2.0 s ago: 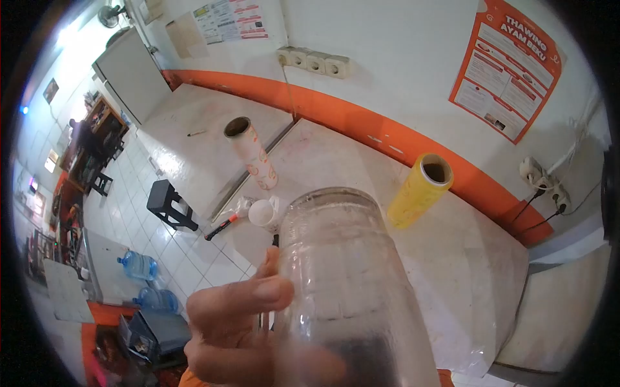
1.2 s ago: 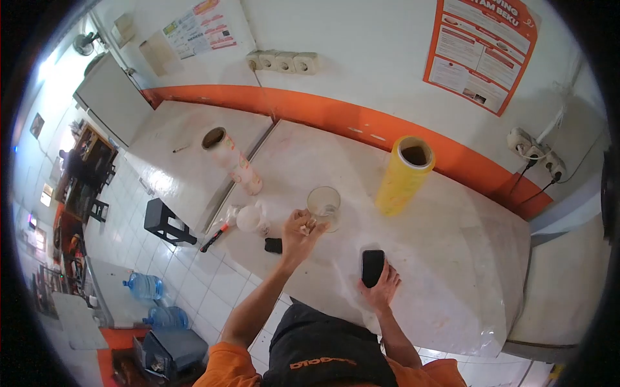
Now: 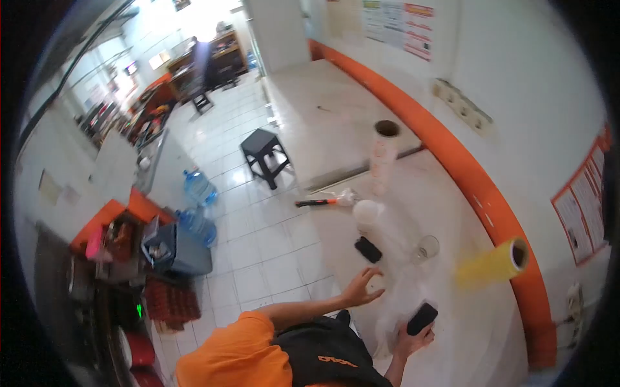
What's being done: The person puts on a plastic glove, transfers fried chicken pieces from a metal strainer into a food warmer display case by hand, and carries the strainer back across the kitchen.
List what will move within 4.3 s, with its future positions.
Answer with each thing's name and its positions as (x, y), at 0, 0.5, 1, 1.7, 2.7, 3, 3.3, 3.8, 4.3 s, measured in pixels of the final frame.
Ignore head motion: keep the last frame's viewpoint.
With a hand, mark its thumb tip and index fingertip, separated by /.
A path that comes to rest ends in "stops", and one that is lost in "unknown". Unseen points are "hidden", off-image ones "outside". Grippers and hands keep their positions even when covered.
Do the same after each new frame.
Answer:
black smartphone: (421, 318) (405, 320) hidden hidden hidden hidden hidden hidden hidden
left hand: (382, 291)/(380, 274) (219, 351)/(212, 347) outside unknown
right hand: (407, 326)/(434, 322) (383, 318)/(412, 314) (174, 342)/(164, 334) unknown

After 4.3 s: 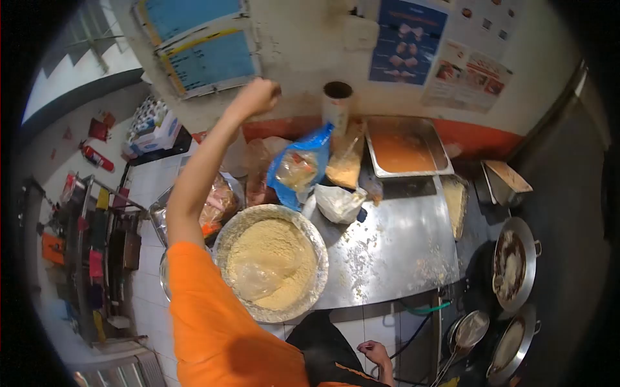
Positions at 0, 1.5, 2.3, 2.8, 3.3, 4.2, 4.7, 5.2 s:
clear plastic glove: hidden (286, 110) (475, 367) outside outside outside hidden hidden
left hand: (275, 100)/(278, 94) (281, 90)/(281, 91) (474, 363)/(482, 351) outside outside outside unknown
right hand: (360, 349)/(360, 348) (376, 349)/(382, 345) (462, 383)/(472, 369) unknown

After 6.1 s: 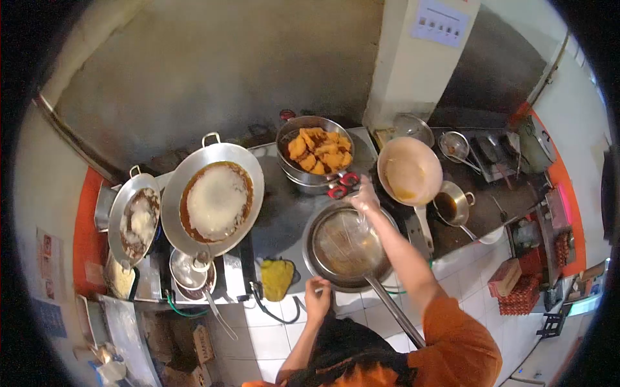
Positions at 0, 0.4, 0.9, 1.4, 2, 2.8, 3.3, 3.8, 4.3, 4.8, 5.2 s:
steel strainer pot with red handles: (317, 150) (317, 150) (328, 209) (337, 257) (337, 271) (504, 331) (538, 356) (557, 348) (572, 326) hidden (588, 288)
wide steel bowl: (350, 246) (350, 246) (333, 268) (330, 274) (341, 278) (515, 339) (540, 357) (558, 348) (572, 327) hidden (588, 289)
long-handled mesh strainer: (347, 245) (347, 245) (347, 245) (343, 293) (353, 315) (494, 383) (523, 386) (546, 369) hidden hidden hidden
left hand: (330, 284)/(324, 282) (317, 276)/(318, 277) (304, 275)/(304, 276) (292, 288)/(297, 288) (295, 269)/(308, 264) (531, 310)/(518, 311) (560, 327)/(557, 331) (574, 323)/(571, 325) (583, 307)/(581, 309) unknown
right hand: (342, 197)/(357, 177) (338, 175)/(343, 175) (363, 242)/(368, 238) (371, 285)/(375, 273) (390, 270)/(389, 265) (534, 354)/(533, 350) unknown

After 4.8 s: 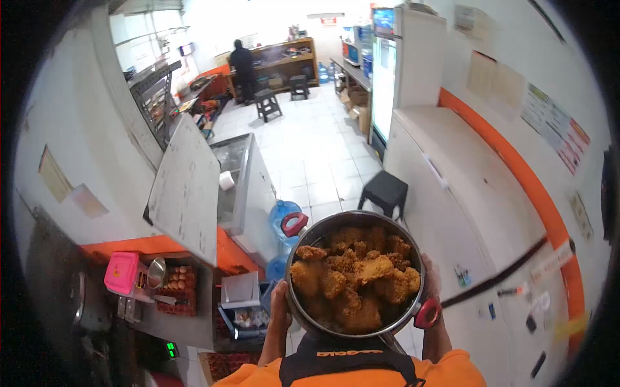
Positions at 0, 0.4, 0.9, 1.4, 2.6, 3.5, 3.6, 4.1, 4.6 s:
steel strainer pot with red handles: (355, 275) (316, 168) (316, 118) (278, 97) (235, 80) (182, 95) (180, 96) (181, 104) (180, 103)
wide steel bowl: (355, 283) (316, 175) (315, 122) (281, 104) (237, 80) (185, 94) (182, 95) (184, 103) (182, 102)
long-handled mesh strainer: (387, 339) (355, 205) (345, 134) hidden (256, 76) (195, 87) (192, 87) stops
left hand: (283, 283)/(292, 279) (272, 184)/(277, 187) (285, 126)/(286, 132) (261, 103)/(264, 110) (227, 87)/(228, 90) (181, 96)/(181, 100) (180, 97)/(180, 102) (182, 101)/(182, 105) (183, 103)/(183, 105)
right hand: (424, 257)/(412, 259) (358, 143)/(351, 150) (345, 104)/(340, 109) (274, 85)/(273, 91) (239, 72)/(240, 75) (180, 91)/(183, 95) (177, 92)/(180, 96) (175, 94)/(174, 94) (172, 86)/(173, 80)

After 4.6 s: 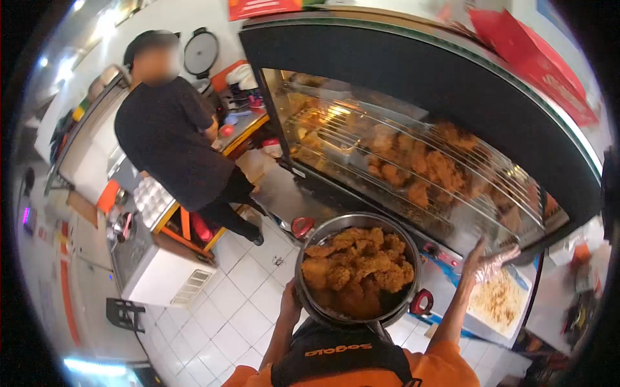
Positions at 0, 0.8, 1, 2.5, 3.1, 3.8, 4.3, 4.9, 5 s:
sliding glass warmer door: (475, 193) (483, 212) (452, 192) (342, 130) stops
fried chicken piece: hidden hidden hidden (327, 249) (339, 245) (526, 183) hidden hidden hidden
left hand: (291, 280)/(303, 280) (295, 282)/(305, 277) (295, 278)/(305, 276) (292, 285)/(305, 283) (305, 290)/(301, 278) (294, 283)/(306, 282) stops
right hand: (488, 237)/(519, 246) (513, 254)/(524, 252) (506, 240)/(518, 239) (326, 262)/(317, 245) (347, 249)/(342, 226) (536, 179)/(541, 174) (525, 161)/(531, 156) (413, 240)/(409, 232) (372, 258)/(369, 246)

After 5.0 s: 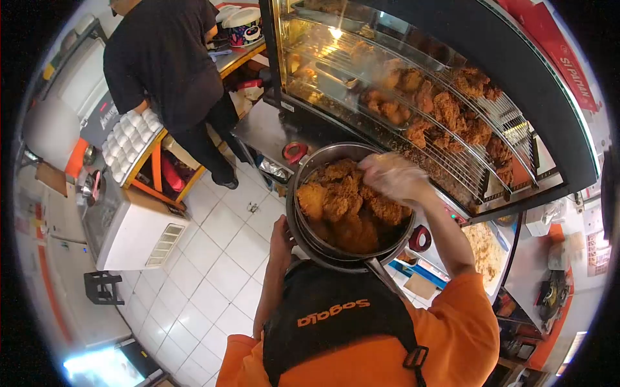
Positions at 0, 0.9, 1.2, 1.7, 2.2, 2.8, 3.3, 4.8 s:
steel strainer pot with red handles: (353, 202) (352, 203) (348, 207) (339, 215) (357, 200) stops
wide steel bowl: (347, 218) (346, 218) (341, 220) (329, 230) (351, 213) stops
fried chicken piece: (310, 199) (314, 198) (314, 197) (320, 197) (420, 140) (485, 91) (470, 85) (470, 85)
fried chicken piece: hidden hidden hidden hidden (389, 204) (390, 203) (390, 203) (512, 136)
right hand: (377, 175)/(372, 164) (354, 174)/(343, 159) (324, 196)/(304, 180) (311, 202)/(297, 182) (434, 148)/(433, 134) (500, 102)/(500, 92) (486, 97)/(498, 99) (523, 133)/(517, 129)

